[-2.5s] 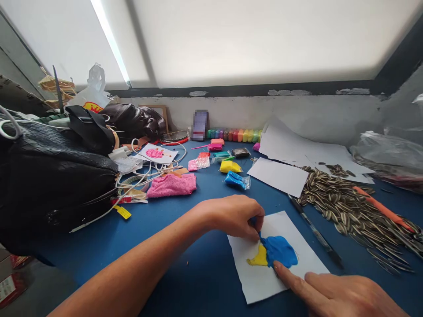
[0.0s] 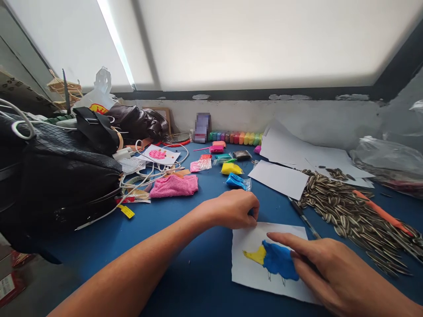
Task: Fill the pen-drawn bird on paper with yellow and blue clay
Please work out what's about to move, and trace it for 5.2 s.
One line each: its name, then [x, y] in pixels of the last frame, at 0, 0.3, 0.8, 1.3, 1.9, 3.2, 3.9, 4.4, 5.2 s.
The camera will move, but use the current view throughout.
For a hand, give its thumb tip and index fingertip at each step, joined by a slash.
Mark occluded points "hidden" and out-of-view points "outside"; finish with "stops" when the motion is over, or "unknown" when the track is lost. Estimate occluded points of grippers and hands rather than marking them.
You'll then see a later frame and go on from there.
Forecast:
left hand: [252, 223]/[251, 223] [252, 224]/[252, 225] [254, 222]/[258, 220] [251, 234]/[263, 238] stops
right hand: [294, 251]/[266, 236] [296, 257]/[262, 242] [306, 270]/[260, 245] [306, 269]/[263, 244] [299, 259]/[258, 235] unknown

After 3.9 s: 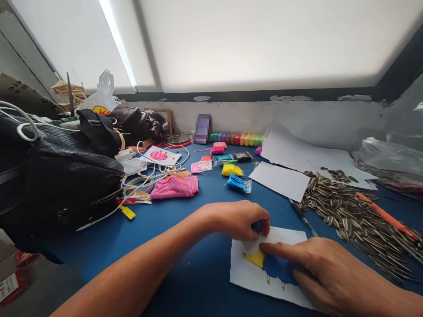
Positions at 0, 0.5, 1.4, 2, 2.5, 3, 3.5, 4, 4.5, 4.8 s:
lump of blue clay: [257, 226] [257, 227] [257, 227] [256, 227] [256, 226] [256, 227] [256, 225] [255, 222] [327, 239] [320, 236]
left hand: [254, 236]/[265, 237] [252, 235]/[265, 238] [252, 236]/[265, 240] [253, 236]/[267, 234] [253, 236]/[266, 235] [253, 236]/[266, 235] [253, 237]/[267, 234] [257, 237]/[268, 235] [301, 229]/[290, 236] [316, 238]/[297, 230]
right hand: [298, 263]/[258, 250] [309, 270]/[271, 260] [301, 268]/[266, 246] [302, 265]/[259, 242] [301, 267]/[264, 251] [300, 263]/[262, 242] [306, 261]/[270, 243] [296, 240]/[291, 248] [298, 231]/[295, 239] [291, 234]/[295, 230]

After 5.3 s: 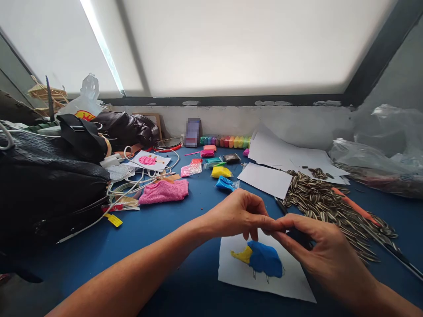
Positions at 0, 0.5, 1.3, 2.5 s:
left hand: [291, 231]/[266, 230] [253, 219]/[260, 225] [256, 226]/[259, 232] [253, 227]/[262, 233]
right hand: [270, 231]/[266, 234] [265, 238]/[259, 244] [263, 240]/[270, 253] [289, 257]/[259, 245]

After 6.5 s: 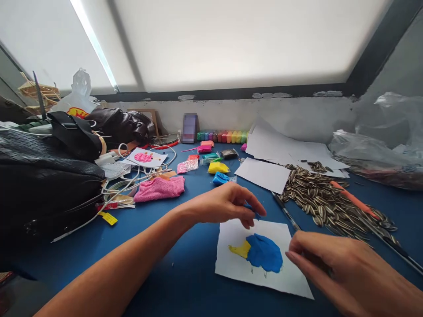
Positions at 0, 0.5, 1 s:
left hand: [259, 220]/[266, 219] [301, 239]/[286, 229] [253, 210]/[261, 214]
right hand: [287, 257]/[297, 270] [282, 243]/[274, 239] [281, 248]/[281, 256]

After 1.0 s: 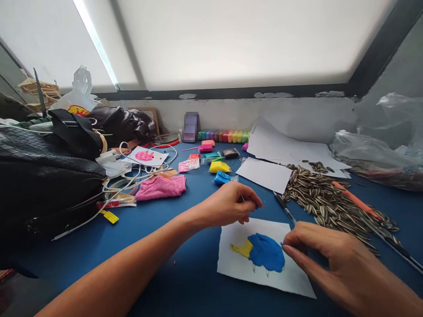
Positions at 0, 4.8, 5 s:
left hand: [256, 209]/[264, 213] [256, 219]/[261, 224] [254, 220]/[261, 224]
right hand: [284, 247]/[284, 255] [324, 274]/[282, 242] [320, 276]/[279, 246]

